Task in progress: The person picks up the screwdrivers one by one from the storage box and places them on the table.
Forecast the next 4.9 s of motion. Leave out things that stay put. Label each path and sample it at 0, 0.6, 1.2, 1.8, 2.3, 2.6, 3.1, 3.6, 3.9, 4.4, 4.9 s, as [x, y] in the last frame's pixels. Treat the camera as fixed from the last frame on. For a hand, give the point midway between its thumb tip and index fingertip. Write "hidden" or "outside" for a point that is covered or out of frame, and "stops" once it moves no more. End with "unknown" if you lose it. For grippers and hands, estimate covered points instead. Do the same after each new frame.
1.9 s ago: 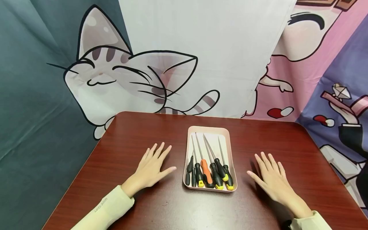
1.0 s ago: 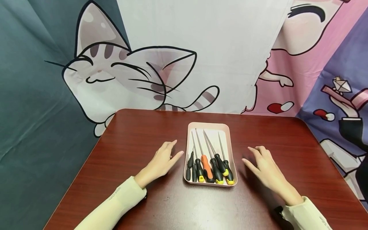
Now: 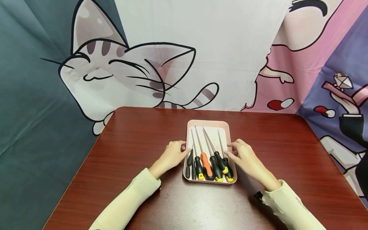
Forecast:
black and yellow screwdriver: [218, 157] [218, 157] [218, 157] [218, 156] [218, 156] [218, 156] [220, 155] [223, 154] [224, 153] [229, 151] [237, 150]
right hand: [226, 149] [219, 153] [217, 157] [216, 157] [217, 156] [217, 156] [219, 154] [222, 154] [224, 153] [230, 151] [237, 150]

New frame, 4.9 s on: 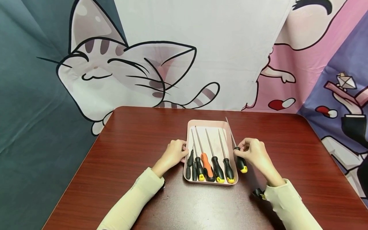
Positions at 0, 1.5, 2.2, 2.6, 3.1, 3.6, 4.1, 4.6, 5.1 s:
black and yellow screwdriver: [238, 151] [242, 160] stops
right hand: [238, 151] [243, 160] [241, 160] [242, 157] [238, 148] [223, 153] [217, 158] [214, 161] [214, 161]

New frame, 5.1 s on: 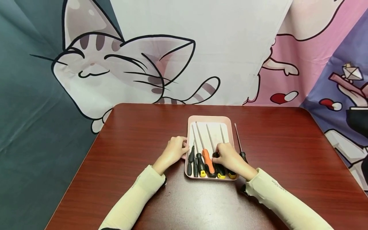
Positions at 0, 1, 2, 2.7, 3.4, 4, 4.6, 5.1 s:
large black and yellow screwdriver: [216, 156] [218, 154] [234, 149] [254, 150] [260, 153] [258, 155] stops
right hand: [215, 158] [216, 155] [234, 150] [254, 151] [260, 154] [257, 157] stops

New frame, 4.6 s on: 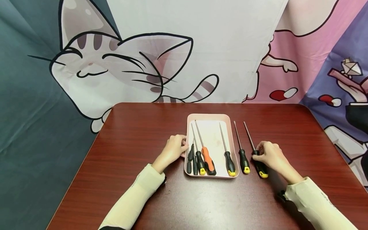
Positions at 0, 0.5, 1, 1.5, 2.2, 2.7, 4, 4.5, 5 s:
right hand: [256, 155] [256, 155] [256, 149] [243, 139] [215, 132] [208, 138] [203, 152] stops

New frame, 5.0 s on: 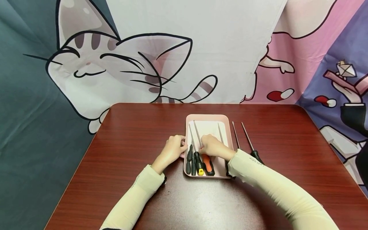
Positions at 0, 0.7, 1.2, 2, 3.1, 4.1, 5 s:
orange and black screwdriver: [205, 153] [206, 152] [209, 150] [227, 146] [254, 146] [269, 154] [272, 157]
right hand: [202, 151] [204, 148] [207, 147] [225, 142] [252, 143] [268, 152] [271, 155]

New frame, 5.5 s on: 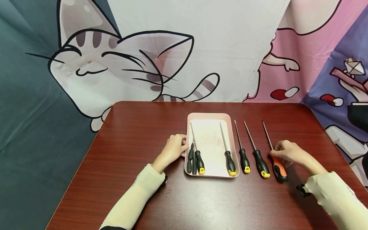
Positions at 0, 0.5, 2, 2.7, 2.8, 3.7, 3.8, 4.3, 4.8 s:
right hand: [274, 155] [275, 154] [251, 134] [228, 131] [223, 131] [200, 145] [199, 146] [197, 151] [198, 155]

